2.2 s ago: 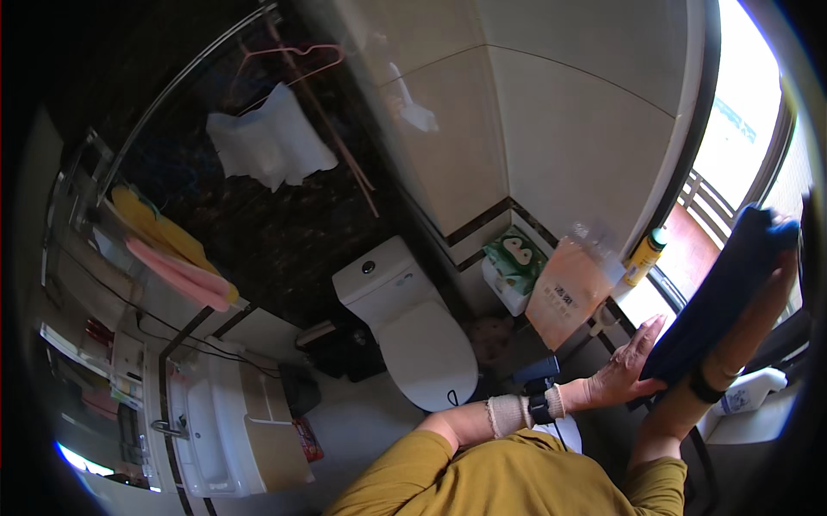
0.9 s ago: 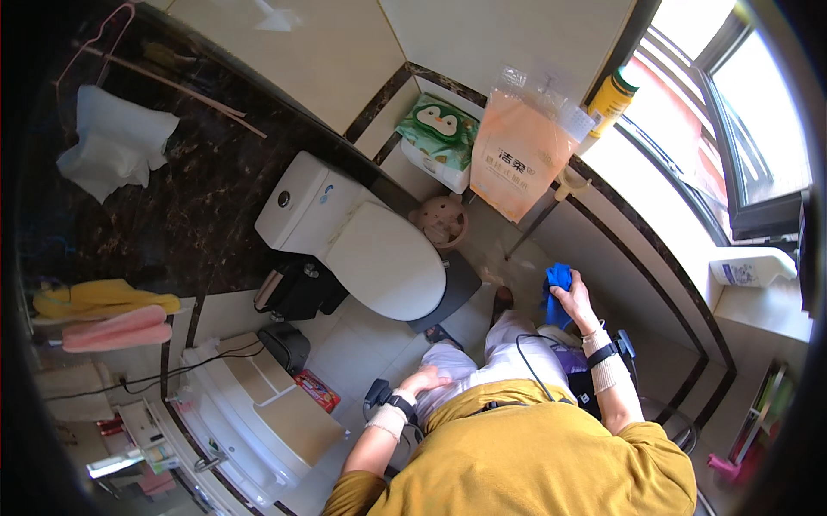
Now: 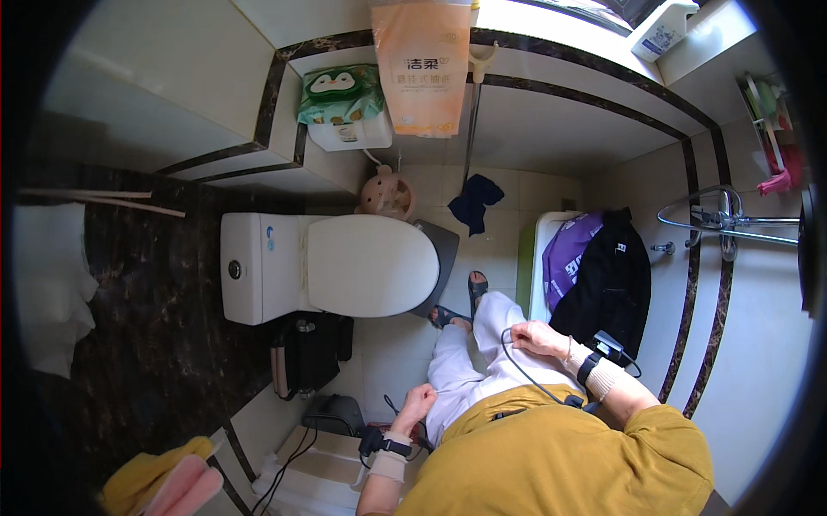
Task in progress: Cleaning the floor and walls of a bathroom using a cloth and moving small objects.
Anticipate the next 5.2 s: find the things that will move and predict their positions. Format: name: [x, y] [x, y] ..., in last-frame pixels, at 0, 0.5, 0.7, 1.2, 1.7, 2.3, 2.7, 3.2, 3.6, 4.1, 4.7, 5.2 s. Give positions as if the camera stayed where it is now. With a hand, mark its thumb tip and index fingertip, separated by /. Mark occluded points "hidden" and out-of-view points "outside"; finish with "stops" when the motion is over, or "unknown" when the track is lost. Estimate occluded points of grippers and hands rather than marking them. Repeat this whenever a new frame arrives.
blue cloth: [476, 201] [476, 201] [476, 201] [476, 201] [472, 201] [511, 185] [546, 184] [567, 189] [566, 189] [575, 207] [539, 202] [487, 224]
left hand: [436, 392]/[429, 398] [448, 403]/[443, 411] [451, 393]/[447, 397] [474, 306]/[467, 297] [453, 276]/[448, 266] [447, 271]/[439, 265] [440, 274]/[432, 269] [438, 269]/[431, 265] [438, 264]/[433, 260] [429, 267]/[426, 262] [429, 267]/[426, 264] [456, 256]/[442, 247]
right hand: [515, 345]/[517, 341] [553, 357]/[554, 353] [551, 356]/[549, 354] [489, 223]/[488, 217] [467, 210]/[474, 189] [512, 180]/[514, 171] [552, 179]/[559, 177] [575, 183]/[583, 181] [573, 184]/[582, 183] [574, 206]/[584, 215] [538, 201]/[551, 216] [489, 227]/[495, 222]

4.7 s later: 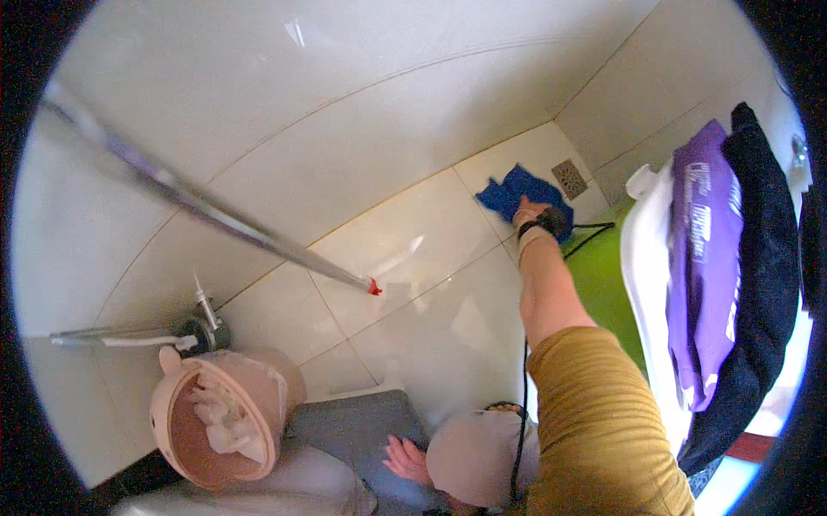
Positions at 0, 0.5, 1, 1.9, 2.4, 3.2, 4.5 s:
blue cloth: [521, 199] [466, 294] [509, 172] [460, 357] stops
metal pole with forked head and red tip: [181, 193] [181, 193] [181, 193] [181, 193] [393, 21] [676, 44] [630, 171]
left hand: [408, 439]/[399, 435] [447, 422]/[409, 417] [449, 420]/[411, 423] [447, 420]/[408, 416] [440, 415]/[405, 412] [434, 402]/[401, 402] [439, 416]/[403, 412]
right hand: [518, 197]/[550, 208] [472, 298]/[478, 282] [482, 171]/[506, 150] [391, 287]/[401, 242] [356, 31]/[391, 28] [658, 82]/[660, 84] [386, 269]/[384, 263]

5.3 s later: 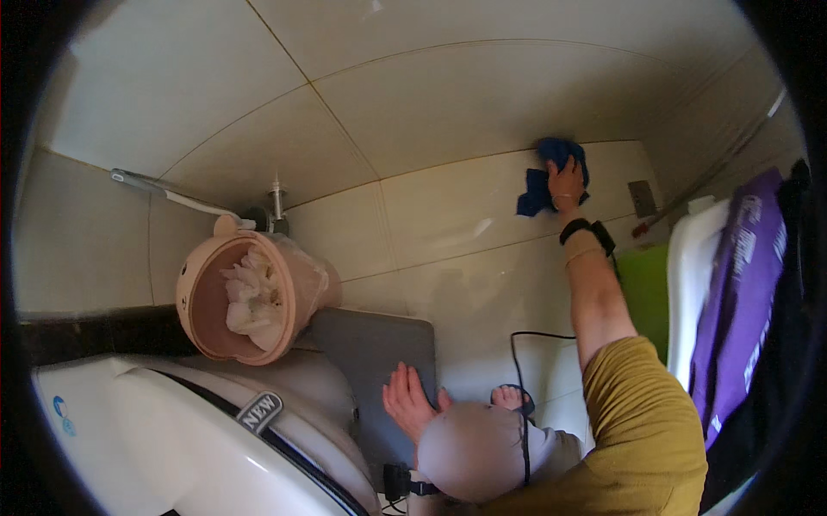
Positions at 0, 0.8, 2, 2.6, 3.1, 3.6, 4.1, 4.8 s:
blue cloth: [553, 173] [334, 212] [475, 212] [477, 353] [481, 404] stops
grey-topped toilet footstool: [385, 381] [385, 381] [385, 381] [401, 400] [428, 386] [423, 365] [512, 275] [545, 204]
left hand: [442, 390]/[413, 368] [440, 394]/[415, 382] [440, 392]/[414, 371] [388, 401]/[350, 400] [406, 385]/[373, 381] [414, 401]/[380, 393] [416, 400]/[380, 389] [433, 392]/[407, 386]
right hand: [548, 169]/[564, 161] [326, 235]/[318, 215] [463, 198]/[463, 175] [473, 364]/[460, 347] [462, 388]/[458, 384] [464, 344]/[447, 327] [593, 238]/[579, 223] [517, 272]/[501, 273]

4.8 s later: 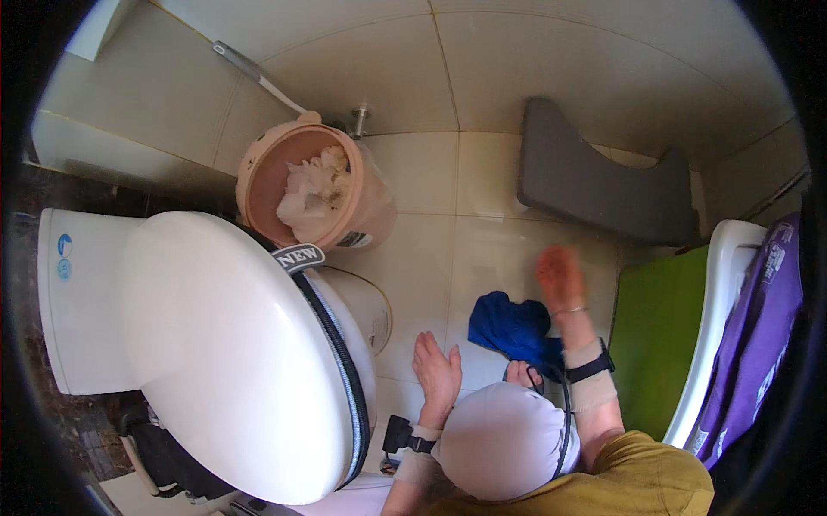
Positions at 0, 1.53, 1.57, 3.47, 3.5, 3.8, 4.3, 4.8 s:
blue cloth: [513, 330] [486, 319] [479, 316] [371, 258] [378, 266] [423, 341] [435, 313] [450, 352]
pink bear-shaped trash bin: [310, 187] [310, 187] [310, 187] [310, 187] [310, 187] [310, 187] [310, 187] [427, 139]
left hand: [454, 347]/[429, 333] [439, 360]/[412, 343] [437, 360]/[409, 343] unknown
right hand: [566, 249]/[551, 247] [493, 334]/[485, 318] [479, 325]/[472, 309] [395, 301]/[382, 297] [403, 308]/[391, 303] [457, 369]/[443, 366] [441, 336]/[422, 328] [493, 167]/[492, 175]

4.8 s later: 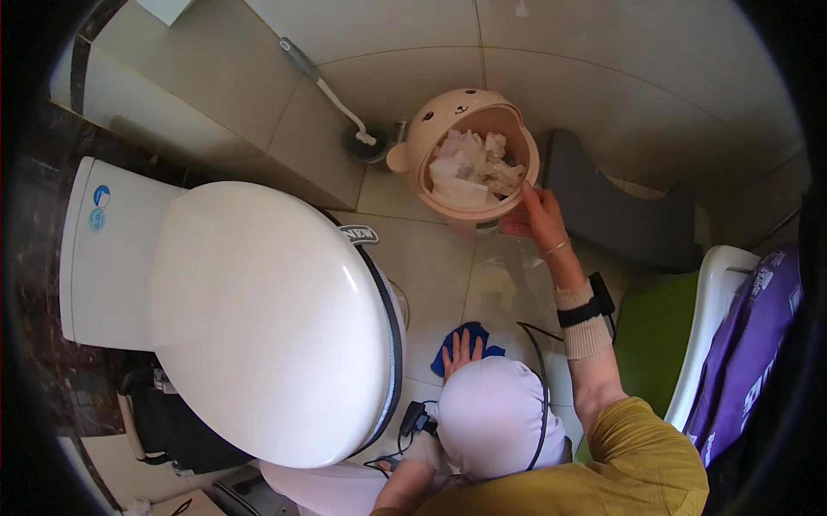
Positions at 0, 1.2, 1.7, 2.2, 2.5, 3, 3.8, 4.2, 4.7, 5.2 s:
blue cloth: [467, 348] [481, 324] [500, 196] [448, 357] [489, 343] [479, 298] [458, 292] [471, 249] [524, 291] [503, 236]
grey-topped toilet footstool: [620, 217] [620, 217] [620, 217] [620, 217] [620, 217] [590, 239] [568, 247] [624, 212] [644, 199] [646, 188]
pink bear-shaped trash bin: [470, 155] [388, 173] stops
left hand: [491, 361]/[476, 335] [480, 345]/[465, 319] [480, 349]/[464, 326] [489, 324]/[477, 301] [483, 343]/[467, 319] [478, 319]/[462, 299] [452, 299]/[441, 275] [472, 265]/[455, 242] [543, 306]/[551, 290] [515, 232]/[508, 214]
right hand: [524, 187]/[522, 194] [495, 322]/[490, 300] [490, 230]/[494, 205] [471, 369]/[468, 343] [585, 256]/[577, 249] [596, 269]/[595, 261] [585, 276]/[582, 258] [649, 262]/[644, 245] [676, 255]/[673, 239] [685, 250]/[676, 236]

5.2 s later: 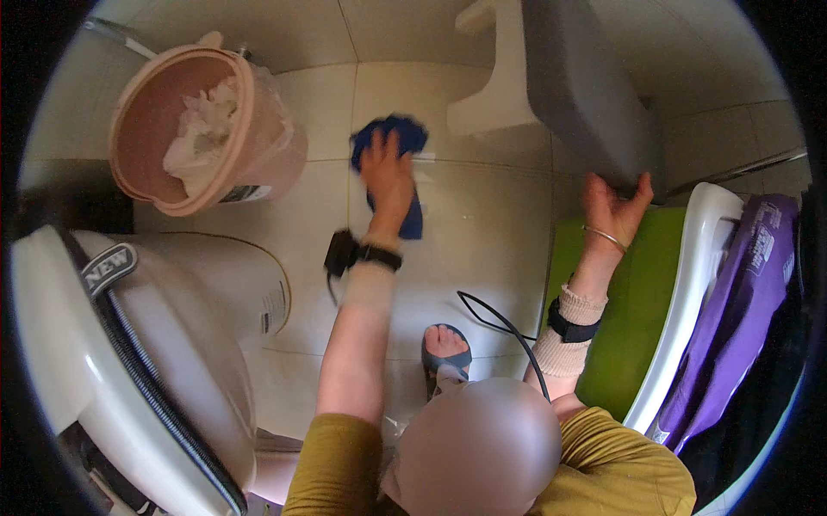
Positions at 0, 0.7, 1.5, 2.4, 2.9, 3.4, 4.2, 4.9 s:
blue cloth: [390, 161] [476, 330] hidden [292, 349] [245, 342] [295, 344] [368, 363] [358, 384]
grey-topped toilet footstool: [588, 90] [556, 114] [540, 123] [540, 173] [537, 210] [535, 226] [478, 280] [312, 327]
left hand: [406, 155]/[393, 133] [565, 261]/[574, 249] [344, 315]/[339, 292] [289, 346]/[277, 331] [244, 348]/[227, 340] [311, 348]/[289, 333] [390, 371]/[393, 358] [365, 395]/[362, 377]
right hand: [646, 175]/[629, 154] [624, 174]/[610, 153] [594, 156]/[584, 141] [590, 155]/[576, 146] [585, 190]/[571, 176] [587, 229]/[575, 216] [535, 275]/[525, 255] [347, 293]/[338, 286]

